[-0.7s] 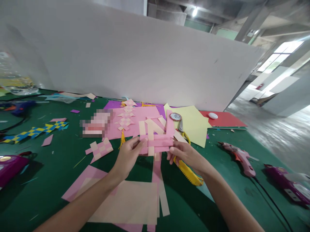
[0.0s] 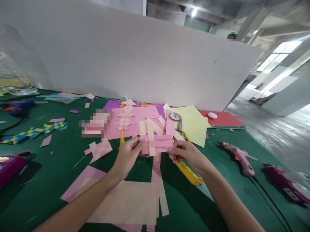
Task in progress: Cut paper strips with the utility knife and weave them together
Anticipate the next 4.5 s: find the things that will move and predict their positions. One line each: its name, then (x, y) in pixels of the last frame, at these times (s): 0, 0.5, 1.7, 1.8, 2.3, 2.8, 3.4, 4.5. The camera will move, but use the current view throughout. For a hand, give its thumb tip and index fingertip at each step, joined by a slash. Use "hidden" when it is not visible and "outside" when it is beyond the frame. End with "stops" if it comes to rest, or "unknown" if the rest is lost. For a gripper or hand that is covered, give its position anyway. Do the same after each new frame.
woven pink and cream paper strips: (154, 140) (153, 146) (139, 127) (140, 128) (149, 132) stops
short cream paper strip: (156, 157) (156, 157) (156, 157) (156, 157) (155, 152) (155, 152) (155, 152) (167, 132)
left hand: (147, 140)/(146, 149) (150, 143)/(148, 150) (142, 135)/(144, 136) (143, 136)/(145, 136) (147, 140)/(147, 142) (148, 140)/(147, 143) (146, 139)/(146, 142) (145, 139)/(144, 143)
right hand: (169, 148)/(175, 155) (156, 162)/(154, 143) (156, 153)/(162, 150) (152, 156)/(160, 152) (156, 154)/(160, 155) (158, 154)/(160, 157) (161, 154)/(160, 157) (176, 137)/(172, 140)

